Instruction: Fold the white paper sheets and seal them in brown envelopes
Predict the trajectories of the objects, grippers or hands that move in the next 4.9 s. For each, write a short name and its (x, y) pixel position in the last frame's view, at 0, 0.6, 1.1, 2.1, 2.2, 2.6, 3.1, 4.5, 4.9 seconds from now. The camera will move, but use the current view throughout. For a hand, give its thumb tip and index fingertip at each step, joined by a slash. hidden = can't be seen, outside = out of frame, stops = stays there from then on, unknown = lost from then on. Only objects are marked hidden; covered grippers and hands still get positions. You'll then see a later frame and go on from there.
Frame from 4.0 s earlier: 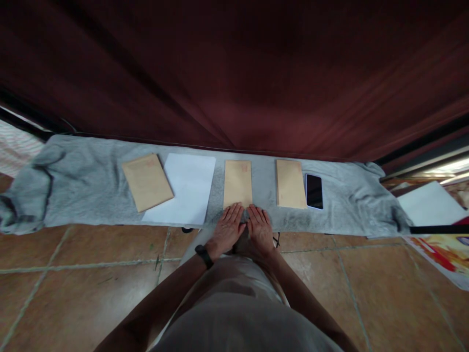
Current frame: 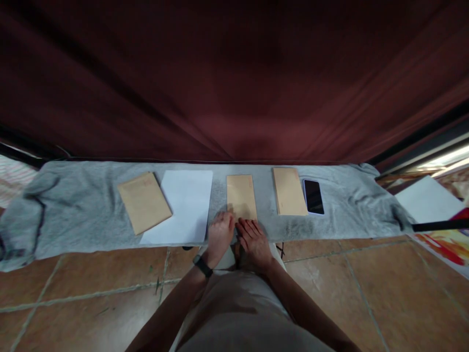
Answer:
brown envelope: (241, 198) (241, 198) (241, 198) (245, 205) (244, 205) (234, 187) (233, 206) (237, 201) (237, 201)
left hand: (235, 220)/(236, 217) (241, 196)/(240, 183) (254, 211)/(259, 202) (237, 229)/(243, 216) (239, 227)/(244, 214) (226, 204)/(229, 205) (238, 219)/(239, 222) (243, 195)/(243, 183) (242, 223)/(244, 210)
right hand: (241, 239)/(236, 226) (241, 238)/(235, 225) (240, 238)/(236, 225) (257, 216)/(257, 203) unknown

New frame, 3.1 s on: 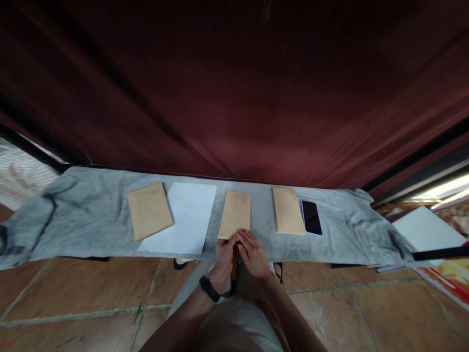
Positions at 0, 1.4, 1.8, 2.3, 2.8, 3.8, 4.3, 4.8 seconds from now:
left hand: (237, 232)/(238, 236) (244, 210)/(245, 199) (241, 237)/(244, 224) (233, 261)/(234, 240) (227, 252)/(228, 239) (239, 240)/(236, 238) (241, 244)/(238, 241) (239, 240)/(235, 235)
right hand: (242, 247)/(236, 233) (237, 256)/(233, 240) (237, 256)/(233, 243) (239, 255)/(234, 241) (249, 255)/(245, 240) (255, 241)/(254, 232) (247, 239)/(247, 245) (253, 243)/(252, 232)

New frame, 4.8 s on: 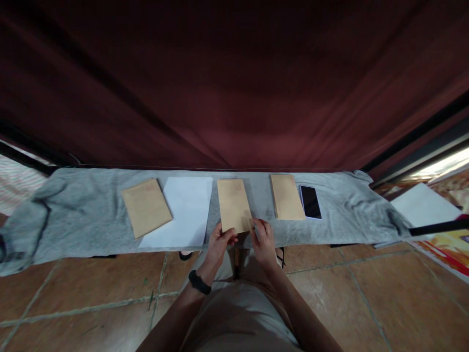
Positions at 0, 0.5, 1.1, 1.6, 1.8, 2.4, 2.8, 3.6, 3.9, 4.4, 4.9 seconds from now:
brown envelope: (234, 204) (236, 202) (240, 203) (258, 198) (275, 194) (290, 195) (289, 194) (286, 194) stops
left hand: (238, 230)/(234, 226) (241, 226)/(237, 217) (243, 231)/(243, 230) (254, 224)/(252, 218) (270, 217)/(267, 213) (285, 212)/(282, 208) (283, 211)/(278, 208) (278, 213)/(277, 205) (277, 211)/(276, 205) (271, 196)/(274, 194) (274, 197)/(278, 192)
right hand: (252, 232)/(251, 221) (258, 224)/(253, 223) (256, 226)/(256, 229) (276, 220)/(273, 222) (291, 216)/(290, 216) (306, 214)/(306, 214) (304, 215)/(305, 215) (301, 215)/(301, 213) (302, 215)/(300, 213) (303, 191)/(300, 187) (294, 189)/(290, 190)

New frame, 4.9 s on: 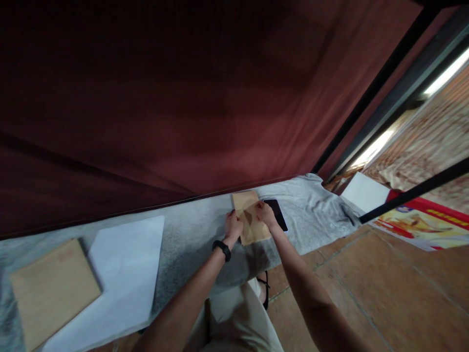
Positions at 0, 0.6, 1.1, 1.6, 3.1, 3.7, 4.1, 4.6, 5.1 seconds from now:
white paper sheet: (122, 279) (122, 279) (122, 279) (122, 279) (197, 247) stops
left hand: (238, 221)/(242, 215) (244, 237)/(242, 220) (169, 295)/(154, 277) (151, 316)/(143, 300) (185, 288)/(184, 272) (183, 284)/(185, 266) (193, 281)/(198, 259) (214, 270)/(214, 250) (207, 240)/(209, 227)
right hand: (257, 207)/(255, 209) (259, 210)/(257, 205) (215, 276)/(208, 264) (212, 280)/(204, 267) (222, 247)/(221, 243) (225, 249)/(224, 236) (216, 264)/(210, 248) (208, 282)/(203, 267) (205, 283)/(201, 266)

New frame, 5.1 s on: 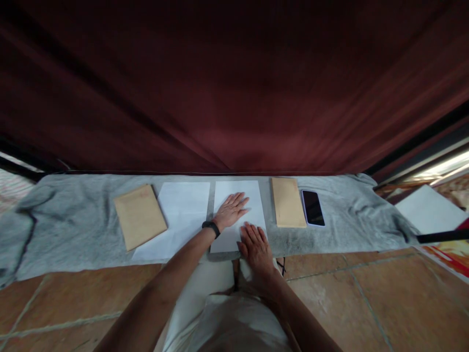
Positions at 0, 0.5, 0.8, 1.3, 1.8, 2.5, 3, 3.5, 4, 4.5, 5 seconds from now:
left hand: (246, 211)/(248, 200) (240, 194)/(239, 184) (241, 208)/(241, 196) (242, 238)/(241, 222) (242, 237)/(241, 222) (234, 236)/(231, 220) (247, 233)/(244, 218) (237, 232)/(233, 217) (238, 232)/(234, 217) (237, 235)/(234, 221) (247, 231)/(247, 218)
right hand: (242, 244)/(240, 230) (241, 244)/(240, 229) (243, 243)/(241, 230) (237, 213)/(234, 203) (248, 189)/(249, 180) (248, 226)/(248, 213) (250, 228)/(250, 214) (247, 228)/(248, 215) (249, 236)/(250, 222) (253, 240)/(254, 225) (252, 240)/(254, 225)

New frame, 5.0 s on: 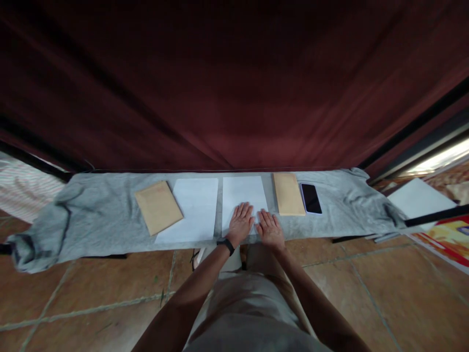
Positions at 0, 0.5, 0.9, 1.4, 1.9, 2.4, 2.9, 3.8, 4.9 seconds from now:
white paper sheet: (245, 204) (245, 204) (245, 204) (245, 204) (245, 204) (244, 203) (245, 213) (246, 217) (245, 208)
left hand: (252, 218)/(252, 207) (240, 225)/(238, 212) (245, 230)/(242, 217) (249, 239)/(250, 223) (245, 235)/(250, 223) (240, 232)/(251, 225) (232, 240)/(240, 232) (229, 219)/(228, 222) (226, 203)/(226, 206)
right hand: (258, 225)/(259, 213) (258, 226)/(259, 213) (260, 226)/(261, 213) (262, 231)/(262, 218) (261, 234)/(259, 221) (263, 234)/(258, 222) (269, 232)/(263, 230) (268, 216)/(266, 218) (265, 203)/(265, 206)

